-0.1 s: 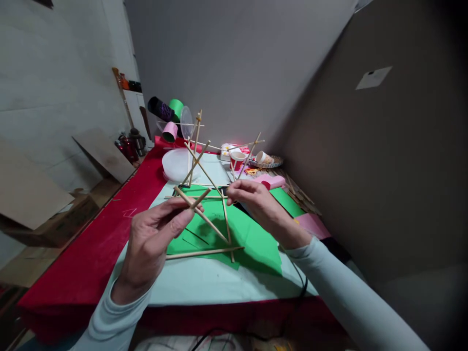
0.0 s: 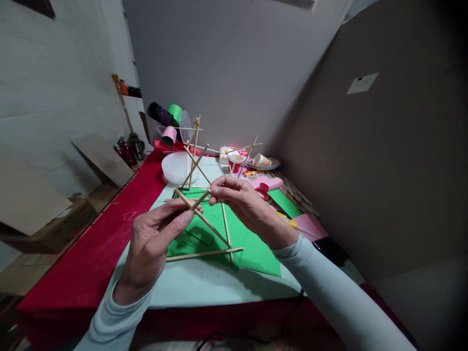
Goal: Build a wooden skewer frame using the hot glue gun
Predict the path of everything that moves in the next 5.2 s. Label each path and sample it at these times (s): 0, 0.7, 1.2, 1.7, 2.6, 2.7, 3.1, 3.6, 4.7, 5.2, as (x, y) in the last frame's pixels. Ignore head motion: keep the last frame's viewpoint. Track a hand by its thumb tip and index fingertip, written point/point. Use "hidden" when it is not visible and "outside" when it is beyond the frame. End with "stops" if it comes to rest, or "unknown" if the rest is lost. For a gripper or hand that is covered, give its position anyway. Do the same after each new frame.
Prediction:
small yellow rubber band: hidden (213, 205) (231, 220) hidden hidden hidden (239, 220) (219, 195) (201, 204) hidden
left hand: (193, 212)/(194, 203) (194, 210)/(197, 202) (193, 208)/(196, 201) (193, 210)/(192, 203) (188, 209)/(184, 199) (190, 210)/(186, 200) (195, 208)/(193, 200) (194, 206)/(193, 200) stops
right hand: (210, 191)/(211, 195) (215, 198)/(218, 207) (232, 205)/(221, 199) (234, 205)/(231, 192) (245, 236)/(247, 233) (245, 237)/(248, 234) (240, 218)/(240, 215) (209, 220)/(202, 179) (202, 204)/(205, 192) (219, 234)/(218, 241)

